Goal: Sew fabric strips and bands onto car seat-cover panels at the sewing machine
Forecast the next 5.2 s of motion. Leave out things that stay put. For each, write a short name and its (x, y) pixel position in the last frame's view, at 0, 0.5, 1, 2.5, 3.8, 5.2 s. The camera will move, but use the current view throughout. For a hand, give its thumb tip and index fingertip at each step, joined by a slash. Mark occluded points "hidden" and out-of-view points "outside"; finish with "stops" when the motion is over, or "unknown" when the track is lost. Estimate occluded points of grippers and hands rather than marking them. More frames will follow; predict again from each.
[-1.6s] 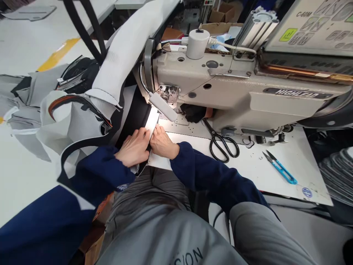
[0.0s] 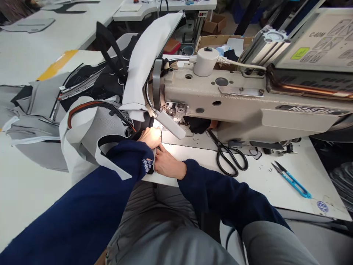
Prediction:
black and grey seat-cover panel with white fabric strips: (105, 114) (100, 124) (103, 129) (106, 110) (111, 113) (110, 111)
left hand: (158, 135)/(158, 136) (136, 175)/(127, 185) (144, 162)/(154, 151) (153, 146)/(158, 145) (153, 144)/(156, 145) (152, 142)/(154, 145)

